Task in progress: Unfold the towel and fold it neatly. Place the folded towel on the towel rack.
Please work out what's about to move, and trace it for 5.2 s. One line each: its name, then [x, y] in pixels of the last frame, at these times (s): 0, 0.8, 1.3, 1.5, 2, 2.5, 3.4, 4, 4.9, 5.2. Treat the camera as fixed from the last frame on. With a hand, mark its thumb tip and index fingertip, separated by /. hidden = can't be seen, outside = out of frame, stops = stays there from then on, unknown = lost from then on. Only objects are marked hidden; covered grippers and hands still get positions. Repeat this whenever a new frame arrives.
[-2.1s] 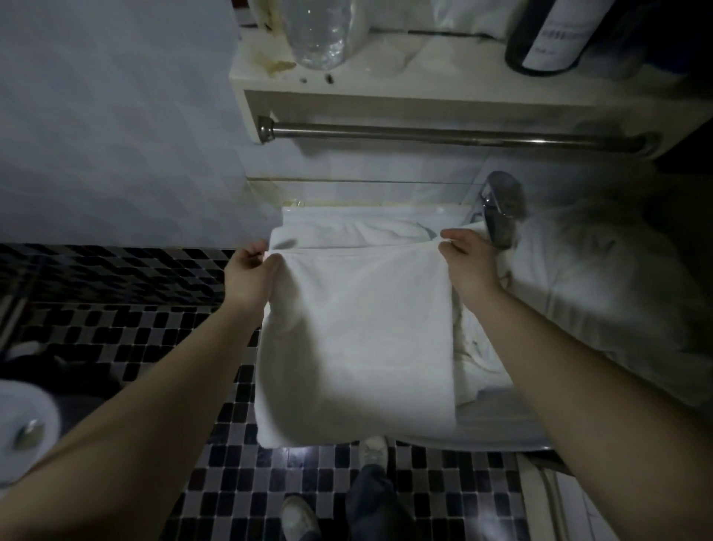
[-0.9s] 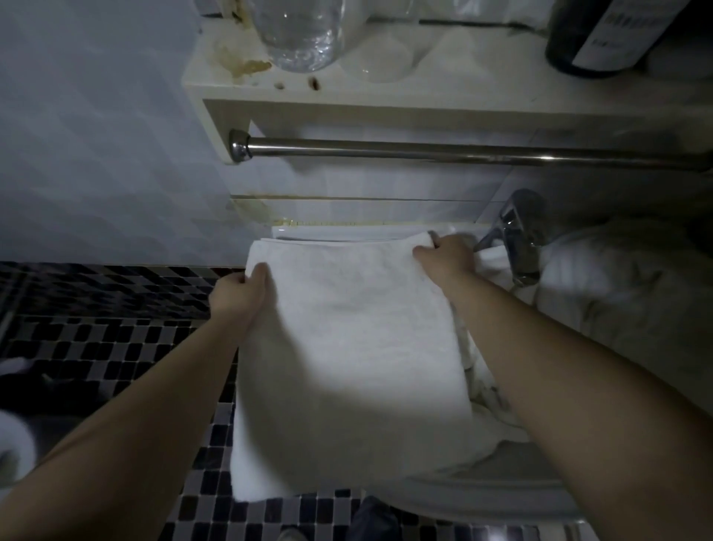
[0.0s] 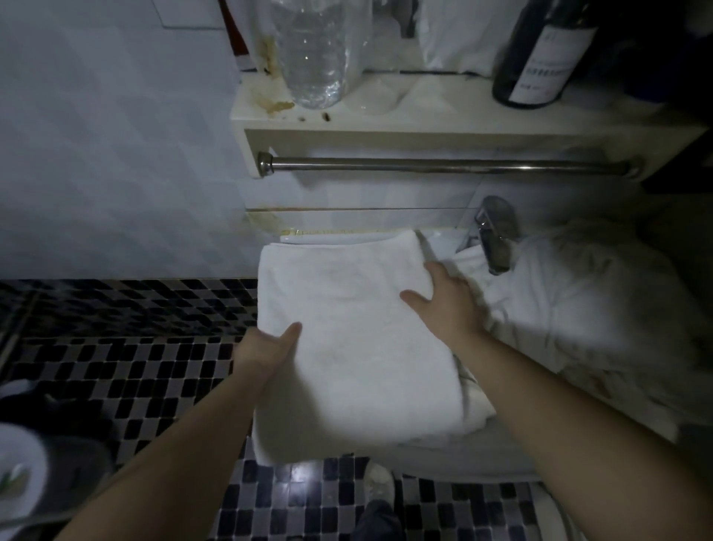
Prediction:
white towel: [354, 346] [372, 325] [385, 264] [404, 258] [421, 266] [495, 425] hidden hidden hidden hidden
left hand: [297, 323]/[273, 340] [278, 291]/[234, 260] [281, 220]/[274, 209] [296, 206]/[291, 194] [336, 185]/[338, 169] [430, 250]/[442, 235] outside unknown
right hand: [402, 292]/[428, 269] [447, 263]/[460, 250] [481, 203]/[484, 197] [517, 197]/[501, 192] [590, 234]/[575, 252] outside unknown

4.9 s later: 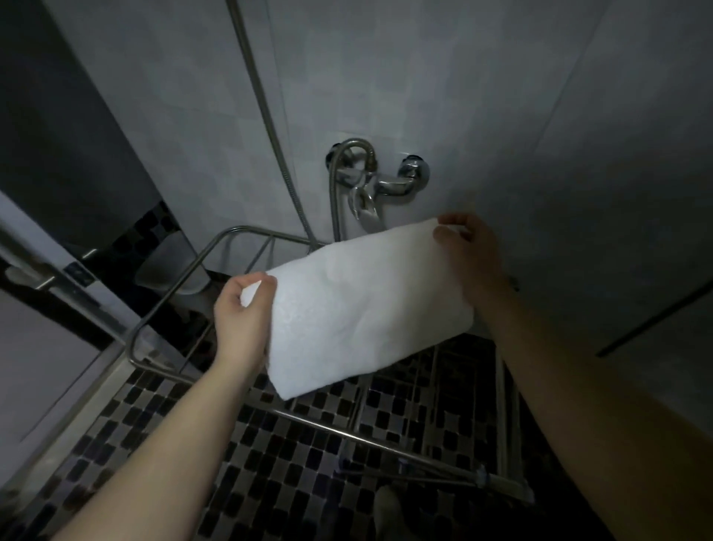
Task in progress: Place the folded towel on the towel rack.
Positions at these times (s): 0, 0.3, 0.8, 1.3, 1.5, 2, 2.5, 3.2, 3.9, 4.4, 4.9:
white towel: [362, 306] [408, 292] [449, 303] [447, 336] [451, 342] [439, 361] [429, 353] [435, 351] [434, 354] stops
left hand: [267, 277]/[265, 275] [334, 288]/[328, 283] [395, 319]/[400, 301] [422, 383]/[399, 338] [452, 407]/[423, 362] [438, 420]/[406, 386] [439, 403]/[414, 390] [454, 389]/[416, 345] [446, 378]/[417, 379] [419, 399]/[426, 396] [433, 404]/[406, 389]
right hand: [440, 228]/[440, 221] [485, 222]/[483, 211] [501, 223]/[499, 212] [480, 256]/[473, 250] [476, 261]/[469, 255] [449, 283]/[440, 283] [433, 288]/[431, 281] [432, 310]/[451, 277] [425, 304]/[449, 273] [427, 304]/[449, 272] [426, 311]/[452, 274]

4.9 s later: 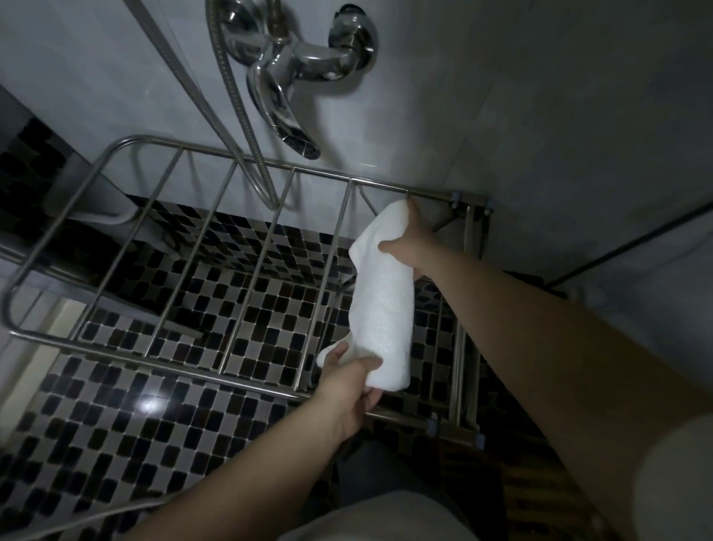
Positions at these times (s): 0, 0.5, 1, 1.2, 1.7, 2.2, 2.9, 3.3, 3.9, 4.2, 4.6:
white towel: [381, 299] [392, 297] [385, 294] [396, 298] [394, 297] [393, 284] [390, 284] [388, 294] [361, 334] [343, 346] [361, 324]
left hand: [382, 358]/[354, 339] [385, 362]/[374, 337] [372, 361]/[370, 351] [390, 334]/[371, 340] [412, 327]/[369, 289] [406, 305]/[379, 255] [405, 329]/[373, 286] [396, 298]/[355, 279] [284, 292]/[274, 270] [252, 286]/[244, 268] [348, 241]/[352, 251]
right hand: [380, 245]/[415, 195] [381, 249]/[417, 197] [386, 246]/[410, 191] [384, 248]/[409, 193] [385, 255]/[404, 199] [385, 246]/[401, 196] [387, 242]/[415, 198] [375, 235]/[418, 205] [339, 252]/[398, 221] [333, 278]/[388, 245] [367, 302]/[395, 260]

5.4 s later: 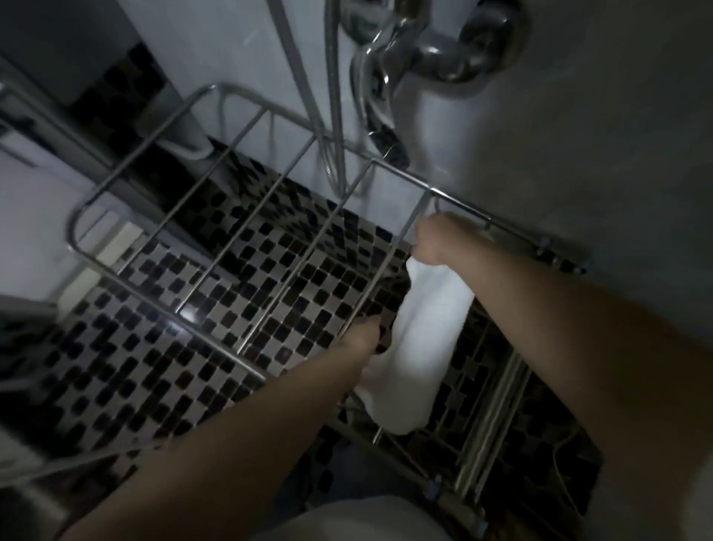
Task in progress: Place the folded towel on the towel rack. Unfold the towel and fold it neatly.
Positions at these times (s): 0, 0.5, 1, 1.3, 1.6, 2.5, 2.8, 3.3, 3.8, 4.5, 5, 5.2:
white towel: [418, 340] [419, 326] [411, 328] [422, 343] [423, 368] [228, 409] hidden hidden hidden hidden hidden hidden
left hand: [378, 316]/[381, 323] [360, 366]/[353, 369] [356, 352]/[350, 358] [385, 318]/[375, 312] [411, 308]/[402, 285] outside outside outside outside outside outside outside
right hand: [415, 247]/[423, 236] [428, 241]/[441, 236] [433, 227]/[440, 222] [432, 229]/[430, 227] [433, 211]/[424, 193] outside outside outside outside outside outside outside

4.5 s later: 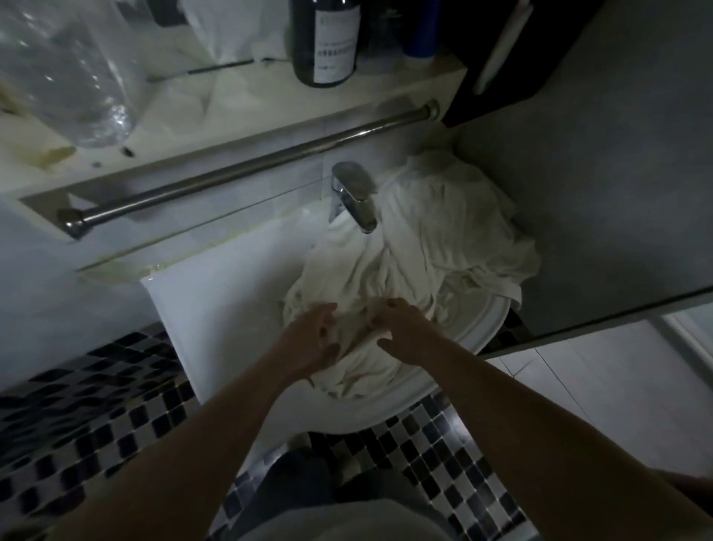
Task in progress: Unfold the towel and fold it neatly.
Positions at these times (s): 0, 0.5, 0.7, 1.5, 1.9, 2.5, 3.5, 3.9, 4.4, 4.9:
white towel: [390, 279] [376, 291] [382, 310] [411, 288] [392, 282] [371, 285] [367, 274] [369, 277] [375, 267] [378, 283]
left hand: [336, 348]/[331, 305] [358, 343]/[350, 330] [351, 294]/[346, 307] [409, 256]/[392, 234] [337, 234]/[343, 238] [328, 225]/[310, 238] [295, 219]/[302, 223] [287, 242]/[249, 203] [298, 194]/[306, 184] [361, 213]/[328, 187]
right hand: [377, 338]/[377, 309] [382, 300]/[384, 299] [397, 265]/[394, 269] [439, 234]/[426, 234] [417, 236]/[436, 235] [368, 272]/[365, 258] [392, 207]/[379, 205] [412, 192]/[403, 193] [417, 195]/[400, 189] [417, 200]/[394, 202]

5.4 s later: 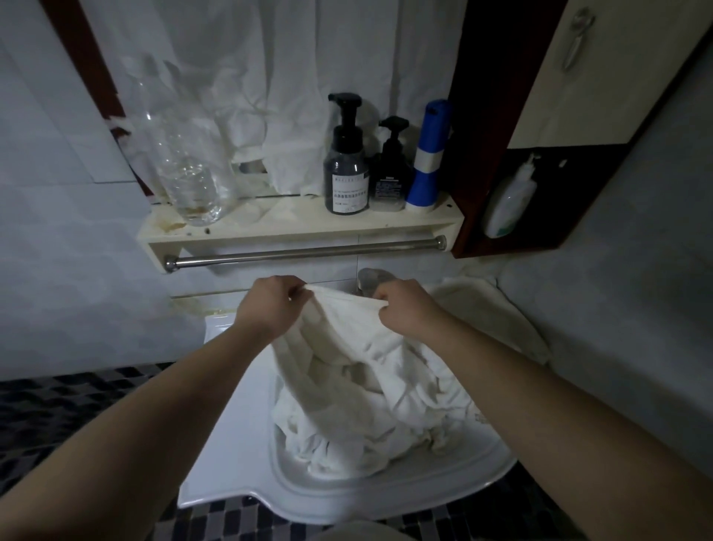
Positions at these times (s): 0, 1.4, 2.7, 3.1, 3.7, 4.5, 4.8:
white towel: [356, 368] [353, 363] [361, 368] [363, 367] [365, 370] [408, 310] [407, 314]
left hand: [305, 289]/[301, 295] [340, 270]/[348, 277] [351, 264]/[358, 254] [350, 260]/[358, 255] [362, 273]/[353, 287] [344, 266]/[314, 283] [338, 245]/[316, 267]
right hand: [393, 309]/[378, 309] [351, 268]/[346, 264] [359, 269]/[355, 260] [359, 266]/[356, 251] [369, 265]/[364, 253] [544, 204]/[545, 195] [551, 218]/[550, 211]

